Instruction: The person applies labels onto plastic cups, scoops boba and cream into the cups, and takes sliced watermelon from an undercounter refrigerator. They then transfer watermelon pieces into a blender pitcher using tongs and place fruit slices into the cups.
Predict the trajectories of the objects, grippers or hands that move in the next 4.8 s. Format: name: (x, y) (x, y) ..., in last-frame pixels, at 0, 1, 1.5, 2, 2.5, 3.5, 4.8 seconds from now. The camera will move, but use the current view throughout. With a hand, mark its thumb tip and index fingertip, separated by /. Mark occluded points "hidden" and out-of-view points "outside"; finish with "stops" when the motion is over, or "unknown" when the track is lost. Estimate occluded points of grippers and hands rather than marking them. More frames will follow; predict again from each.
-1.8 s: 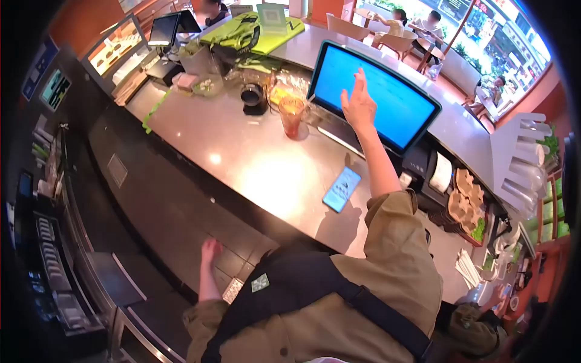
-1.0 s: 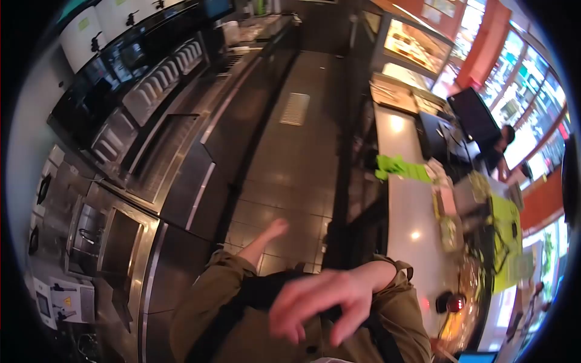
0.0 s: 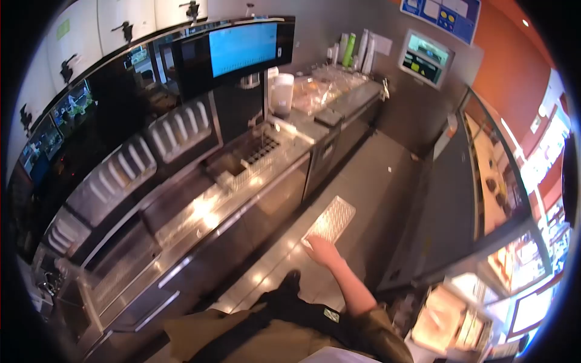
short clear plastic cup with logo: hidden (357, 63) (357, 63) (357, 63) (357, 58) (352, 54) (359, 79)
white and green order label: hidden hidden hidden hidden (385, 83) (384, 82) (364, 71)
left hand: (222, 315)/(220, 319) (333, 169)/(332, 170) (385, 94)/(384, 95) (374, 68)/(372, 69) (365, 55)/(358, 52) (360, 50)/(356, 54) (365, 69)/(360, 71)
right hand: (306, 245)/(306, 239) (407, 137)/(405, 137) (415, 159)/(416, 160) (398, 98)/(399, 98) (385, 84)/(384, 83) (385, 83)/(385, 82) (363, 67)/(362, 70)

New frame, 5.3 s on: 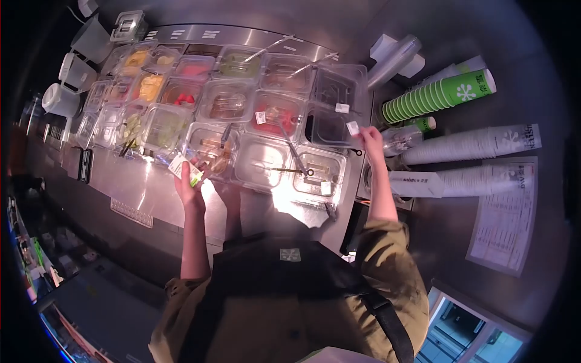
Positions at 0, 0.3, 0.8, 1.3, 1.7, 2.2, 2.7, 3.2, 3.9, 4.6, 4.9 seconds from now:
short clear plastic cup with logo: (198, 163) (243, 122) (278, 116) (283, 118) (287, 116) (297, 124) (302, 118) (297, 120) (306, 122) (287, 119) (284, 124)
white and green order label: (185, 170) (251, 137) (285, 126) (295, 129) hidden hidden hidden hidden hidden hidden hidden
long clear lid with two stickers: (338, 105) (287, 97) (253, 91) stops
black long-handled ladle: (345, 149) (345, 149) (338, 141) (330, 134) (326, 130) (346, 133) (337, 140) (328, 140) (350, 130) (328, 143) (337, 143)
left hand: (185, 165)/(188, 160) (261, 136)/(249, 116) (296, 127)/(280, 110) (300, 128)/(284, 114) (302, 131)/(280, 108) (299, 131)/(297, 105) (300, 130)/(296, 103) (298, 132)/(290, 104) (306, 135)/(303, 107) (290, 137)/(284, 106) (284, 137)/(279, 107)
right hand: (362, 129)/(361, 134) (304, 127)/(305, 130) (342, 144)/(350, 142) (333, 136)/(334, 133) (332, 135)/(333, 132) (360, 150)/(361, 145) (344, 143)/(344, 141) (336, 144)/(333, 144) (366, 145)/(366, 141) (341, 149)/(336, 146) (347, 152)/(345, 149)

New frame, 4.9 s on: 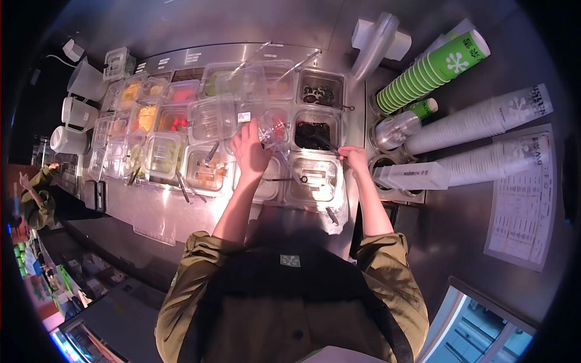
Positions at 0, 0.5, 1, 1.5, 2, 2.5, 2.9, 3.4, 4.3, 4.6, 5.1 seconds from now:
short clear plastic cup with logo: (271, 133) (291, 130) (270, 115) (274, 104) (290, 100) (278, 89) (275, 88) (282, 94) (219, 231) (218, 233) (220, 239)
long clear lid with two stickers: (240, 106) (240, 106) (240, 106) (240, 106) (240, 106) (240, 106) (240, 106) (240, 106) (261, 109) (324, 106) (321, 119)
black long-handled ladle: (327, 144) (337, 137) (345, 147) stops
black long-handled ladle: (338, 106) (338, 106) (327, 98) (322, 103) (336, 94) (325, 100) (325, 106) (329, 89) (327, 95) hidden hidden
left hand: (267, 149)/(256, 120) (288, 144)/(271, 116) (282, 127)/(261, 102) (280, 118)/(260, 92) (293, 112)/(281, 85) (283, 108)/(266, 82) (276, 104)/(259, 78) (284, 104)/(272, 76) (235, 240)/(209, 220) (235, 248)/(202, 226) (237, 245)/(208, 230)
right hand: (341, 152)/(338, 149) (354, 145)/(355, 143) (332, 101)/(337, 101) (328, 104)/(327, 105) (351, 108)/(351, 107) (330, 98)/(331, 99) (332, 107)/(331, 108) (350, 101)/(348, 98) (271, 116)/(274, 116) (346, 123)/(350, 121) (257, 184)/(258, 175)

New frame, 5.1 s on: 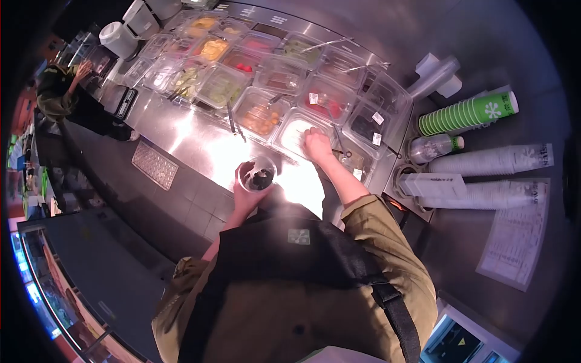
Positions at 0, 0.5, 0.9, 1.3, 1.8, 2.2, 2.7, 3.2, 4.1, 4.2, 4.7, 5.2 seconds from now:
short clear plastic cup with logo: (258, 175) (252, 180) (268, 182) (276, 168) (289, 157) (279, 166) (277, 166) (273, 151) (276, 178) (274, 177) (273, 179) (267, 179)
square clear container lid: (301, 134) (334, 112) (356, 109) stops
metal long-handled spoon: (334, 152) (334, 152) (313, 147) (312, 152) (309, 170) (316, 148) (315, 148) (273, 132) (313, 149) (311, 147) (300, 127) (319, 148)
left hand: (272, 187)/(248, 163) (264, 193)/(241, 169) (281, 195)/(258, 166) (283, 182)/(267, 153) (292, 172)/(278, 143) (284, 180)/(269, 153) (286, 179)/(264, 152) (289, 166)/(251, 144) (285, 192)/(265, 167) (285, 192)/(265, 166) (282, 192)/(265, 168) (277, 193)/(259, 168)
right hand: (305, 143)/(308, 136) (336, 127)/(341, 123) (327, 154)/(327, 152) (324, 158)/(326, 159) (331, 184)/(330, 178) (328, 159)/(329, 155) (334, 167)/(329, 163) (303, 154)/(297, 148) (326, 160)/(324, 157) (328, 160)/(326, 156) (325, 155)/(324, 147) (338, 163)/(337, 157)

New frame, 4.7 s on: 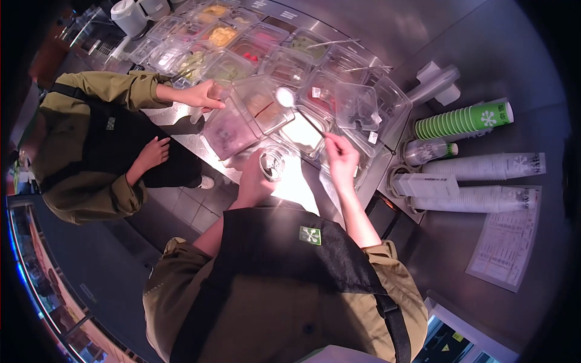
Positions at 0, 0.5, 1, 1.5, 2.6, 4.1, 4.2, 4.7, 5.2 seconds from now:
short clear plastic cup with logo: (272, 163) (266, 163) (266, 160) (265, 162) (155, 90) hidden hidden hidden hidden
square clear container lid: (357, 106) (357, 106) (357, 106) (357, 106) (319, 114) (309, 134) stops
metal long-handled spoon: (303, 115) (318, 141) (320, 135) (304, 124) (322, 156) stops
white and green order label: hidden hidden hidden hidden hidden (375, 261) (375, 261) (375, 263) (385, 269)
left hand: (280, 177)/(265, 151) (275, 177)/(260, 151) (277, 176)/(261, 147) (278, 174)/(263, 152) (171, 92)/(151, 100) (248, 220)/(244, 220) (256, 230)/(251, 229) (293, 252)/(286, 249) (506, 165)/(507, 152)
right hand: (328, 142)/(327, 134) (336, 154)/(336, 149) (335, 155)/(333, 151) (333, 146)/(331, 140) (329, 125)/(335, 121) (377, 266)/(381, 266) (380, 263)/(384, 262) (382, 262)/(385, 261) (388, 274)/(390, 275)

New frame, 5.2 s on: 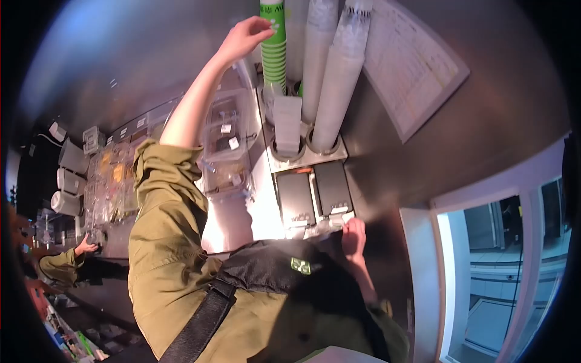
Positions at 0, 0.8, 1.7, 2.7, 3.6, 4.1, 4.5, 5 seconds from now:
tall clear plastic cup: hidden hidden (237, 135) (223, 217) (161, 222) stops
white and green order label: (338, 224) (345, 228) (259, 170) (230, 224) hidden hidden hidden hidden
tall clear plastic cup with logo: (354, 27) (354, 27) (354, 27) (354, 27) (354, 27) (355, 20) (326, 73) (288, 150)
white and green order label: hidden hidden hidden hidden (334, 221) (345, 228) (341, 218) (330, 195)
left hand: (271, 32)/(268, 25) outside (230, 156)/(239, 159) (226, 221)/(216, 212) (217, 161)/(204, 152) outside unknown
right hand: (346, 225)/(348, 224) (350, 234)/(353, 238) (266, 166)/(269, 154) (277, 230)/(275, 232) (342, 219)/(341, 218) (351, 230)/(353, 230) unknown

